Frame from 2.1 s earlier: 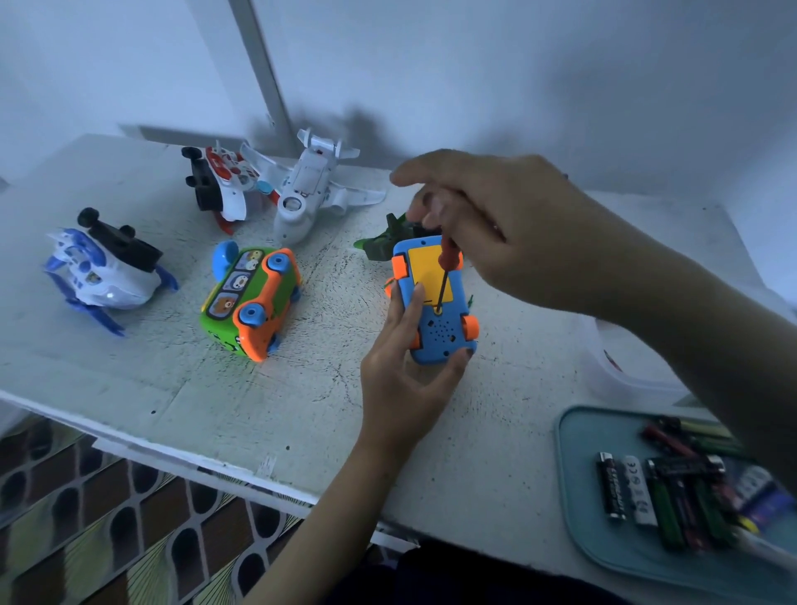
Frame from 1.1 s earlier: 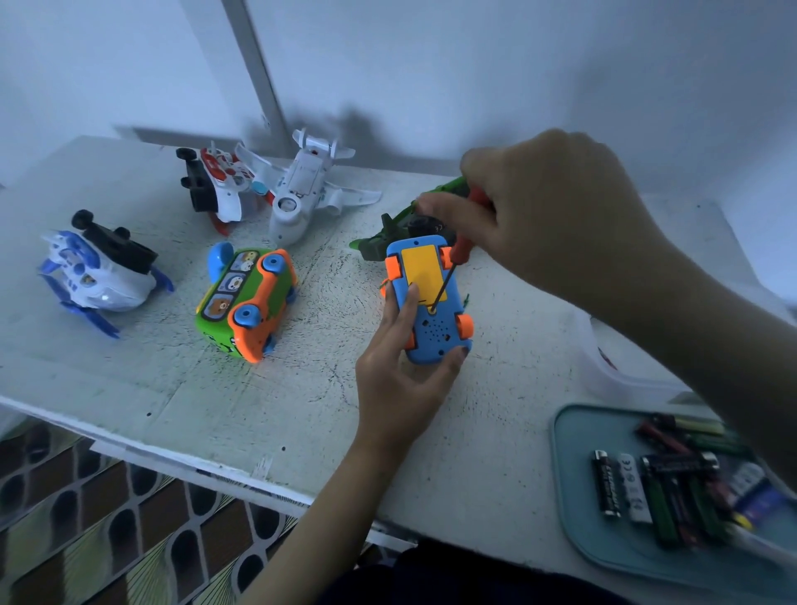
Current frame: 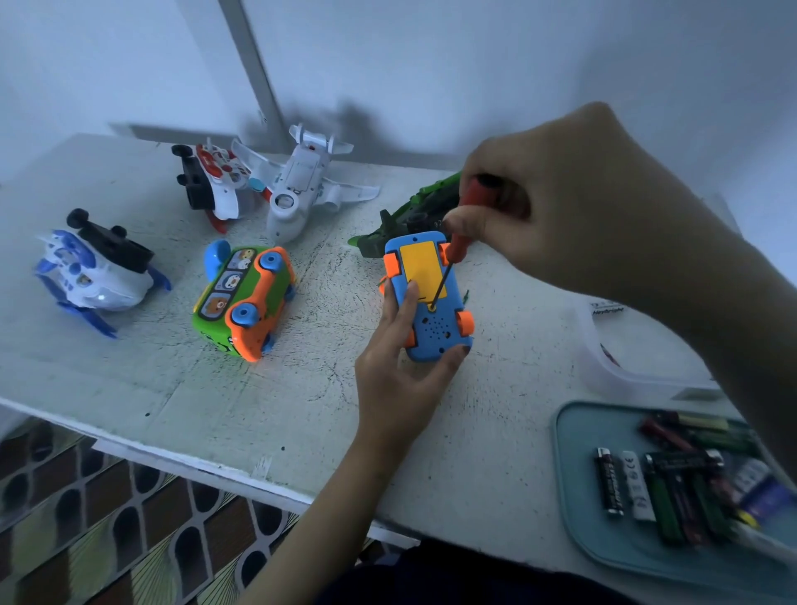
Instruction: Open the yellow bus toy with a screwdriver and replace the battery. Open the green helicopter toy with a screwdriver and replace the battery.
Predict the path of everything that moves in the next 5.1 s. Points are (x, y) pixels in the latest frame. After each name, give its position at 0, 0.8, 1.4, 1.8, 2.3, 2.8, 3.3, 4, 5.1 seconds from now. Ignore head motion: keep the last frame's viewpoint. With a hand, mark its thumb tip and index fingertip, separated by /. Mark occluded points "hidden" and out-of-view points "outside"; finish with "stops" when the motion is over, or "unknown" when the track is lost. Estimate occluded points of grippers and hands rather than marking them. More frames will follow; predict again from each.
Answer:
yellow and blue toy phone bus: (426, 294) (439, 297) (446, 284) (537, 212) (583, 134) (513, 99) (454, 179) (435, 182) (436, 180)
red-handled screwdriver: (458, 243) (525, 219) (495, 379) stops
green helicopter toy: (416, 215) (416, 215) (416, 215) (416, 215) (446, 213) (424, 276) (374, 280) (385, 290) (398, 298)
left hand: (459, 344)/(405, 281) (462, 343)/(409, 278) (464, 356)/(401, 275) (508, 306)/(427, 234) (405, 259)/(402, 207) (359, 317)/(370, 275) (314, 347)/(319, 315) (326, 354)/(333, 317) (376, 338)/(357, 319)
right hand: (439, 207)/(460, 212) (523, 231)/(525, 216) (475, 428)/(475, 402) (493, 274)/(462, 293) (564, 192)/(527, 187) (512, 127)/(491, 139) (424, 190)/(461, 187) (417, 186)/(449, 205) (421, 252)/(444, 275)

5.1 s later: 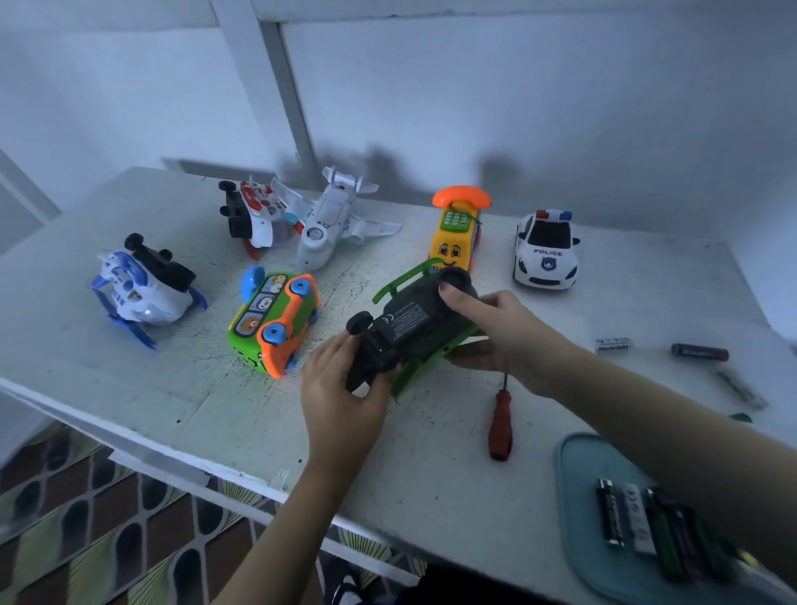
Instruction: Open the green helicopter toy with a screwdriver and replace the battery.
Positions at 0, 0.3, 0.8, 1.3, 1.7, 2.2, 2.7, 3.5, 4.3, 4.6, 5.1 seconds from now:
red-handled screwdriver: (502, 408) (502, 408) (499, 403) (494, 254) (447, 255) (422, 275) (416, 280) (398, 282) (394, 276) (391, 271) (397, 267)
right hand: (438, 284)/(458, 306) (455, 372)/(499, 339) (491, 410)/(506, 300) (493, 263)/(485, 235) (471, 214)/(481, 207) (433, 245)/(426, 229) (427, 250)/(418, 237) (382, 246)/(391, 201) (372, 241)/(373, 196) (393, 238)/(366, 206) (391, 223)/(388, 174)

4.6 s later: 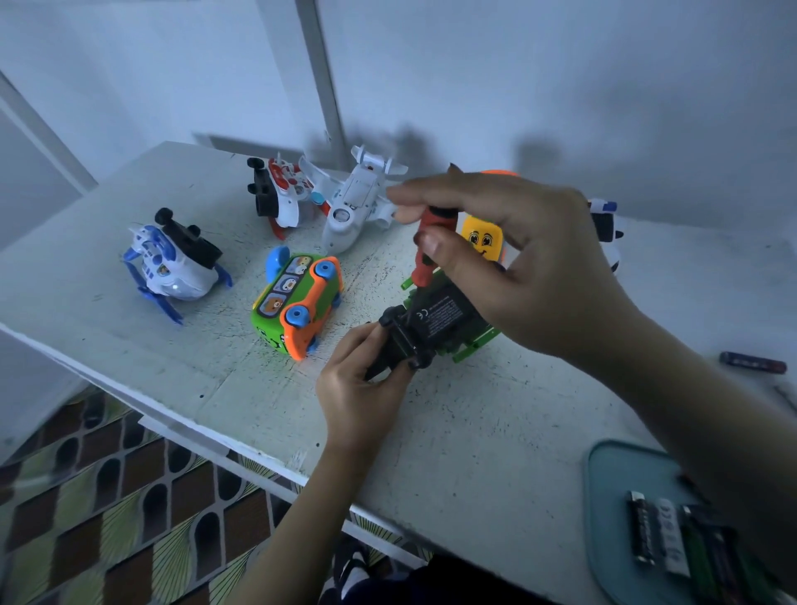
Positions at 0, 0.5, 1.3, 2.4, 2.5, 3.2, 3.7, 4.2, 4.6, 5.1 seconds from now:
red-handled screwdriver: (426, 259) (434, 255) (430, 256) (439, 263) (438, 259) (435, 267) (442, 257) (475, 248) (492, 268) (509, 393)
green helicopter toy: (442, 317) (445, 316) (442, 317) (443, 313) (443, 313) (444, 316) (440, 314) (473, 319) (487, 325) (488, 314)
left hand: (408, 352)/(396, 327) (411, 352)/(394, 326) (410, 352)/(394, 327) (411, 351)/(393, 324) (412, 351)/(395, 321) (414, 355)/(399, 321) (408, 348)/(395, 308) (430, 351)/(422, 320) (441, 354)/(435, 320) (443, 354)/(428, 320)
right hand: (428, 224)/(401, 188) (428, 207)/(427, 153) (447, 223)/(413, 178) (441, 228)/(435, 173) (457, 229)/(428, 181) (440, 225)/(424, 191) (460, 225)/(441, 195) (504, 219)/(473, 186) (517, 257)/(491, 195) (499, 395)/(502, 401)

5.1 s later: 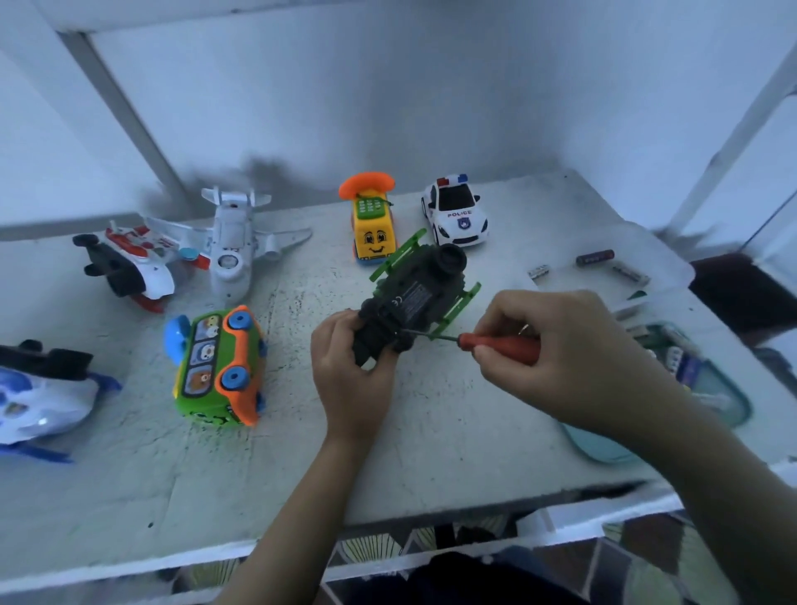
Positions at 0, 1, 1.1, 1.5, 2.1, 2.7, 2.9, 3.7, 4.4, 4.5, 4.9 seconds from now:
red-handled screwdriver: (479, 343) (455, 329) (450, 295) (460, 268) (423, 262) (414, 273) (405, 264) (405, 253) (399, 259) (401, 253) (399, 259)
green helicopter toy: (416, 296) (413, 297) (417, 301) (430, 304) (426, 309) stops
left hand: (393, 347)/(368, 323) (395, 339)/(368, 317) (399, 336)/(374, 313) (407, 345)/(379, 314) (408, 346)/(380, 313) stops
right hand: (473, 349)/(477, 352) (451, 325)/(460, 310) (453, 306)/(493, 262) (475, 216)/(483, 209) (423, 221)/(439, 209) (414, 248)/(413, 232) (419, 234)/(395, 190) (420, 200)/(398, 198) (388, 221)/(387, 175) (403, 213)/(395, 171) (392, 215)/(378, 187)

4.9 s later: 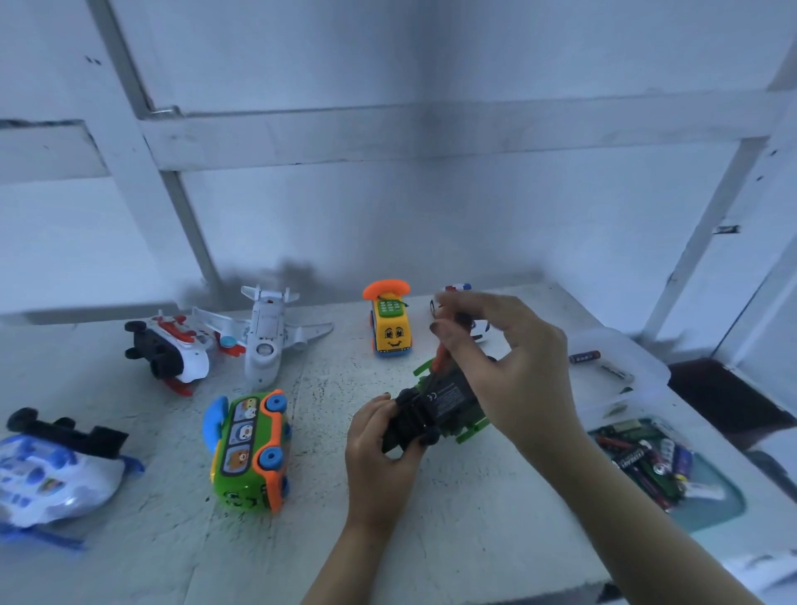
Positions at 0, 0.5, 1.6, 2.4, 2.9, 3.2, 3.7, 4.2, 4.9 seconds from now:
red-handled screwdriver: (443, 352) (439, 359) (443, 362) (449, 344) (434, 349) (436, 354) (441, 348) (476, 398) (463, 431)
green helicopter toy: (443, 402) (444, 402) (444, 401) (447, 397) (445, 401) (445, 401) (444, 399) (423, 379) (413, 377)
left hand: (433, 435)/(407, 400) (431, 437)/(408, 401) (430, 438)/(406, 400) (428, 437)/(405, 398) (428, 437)/(406, 399) (431, 433)/(406, 399) (430, 432)/(406, 401) (414, 422)/(388, 404) (408, 424)/(381, 409)
right hand: (438, 319)/(431, 300) (423, 325)/(419, 289) (425, 332)/(425, 295) (459, 311)/(435, 294) (435, 314)/(416, 287) (408, 325)/(410, 302) (433, 327)/(423, 300) (472, 396)/(466, 402) (456, 442)/(467, 452)

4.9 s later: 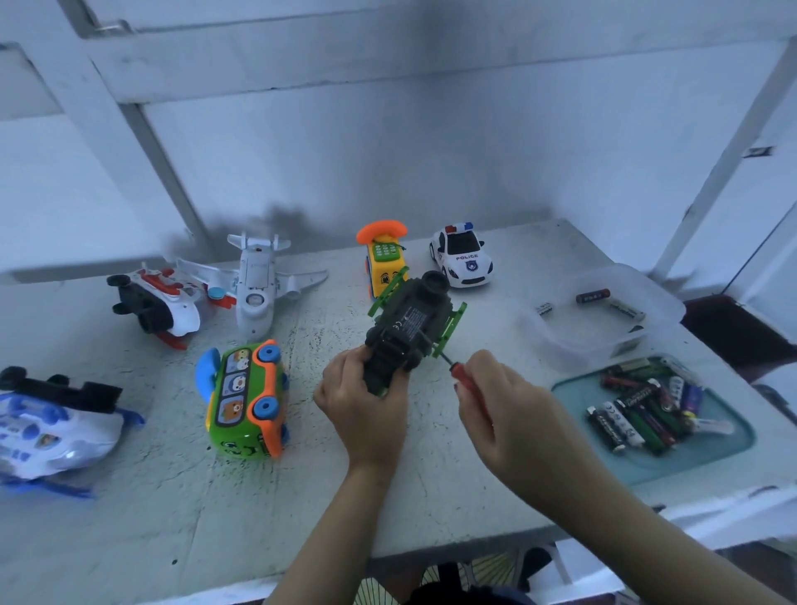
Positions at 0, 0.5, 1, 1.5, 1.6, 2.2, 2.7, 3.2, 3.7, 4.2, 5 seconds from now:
red-handled screwdriver: (462, 375) (481, 311) (456, 287) (440, 291) (437, 287) (425, 276) (435, 273) (435, 273) (436, 276) (433, 280) (452, 281)
green helicopter toy: (411, 322) (435, 329) (435, 331) (432, 334) (432, 335) (439, 334) (438, 334) stops
left hand: (407, 370)/(378, 356) (424, 366)/(399, 350) (423, 371)/(397, 350) (420, 369)/(397, 348) (422, 369)/(399, 349) (426, 374)/(400, 352) (425, 370)/(398, 350) (424, 370)/(398, 351) (424, 373)/(399, 351) (422, 373)/(397, 352) (422, 367)/(395, 351)
right hand: (455, 387)/(466, 397) (479, 311)/(508, 279) (467, 286)/(483, 246) (451, 288)/(456, 244) (442, 285)/(444, 239) (426, 235)/(413, 223) (445, 232)/(415, 211) (440, 224)/(424, 205) (435, 235)/(432, 197) (425, 234)/(425, 196) (457, 261)/(449, 238)

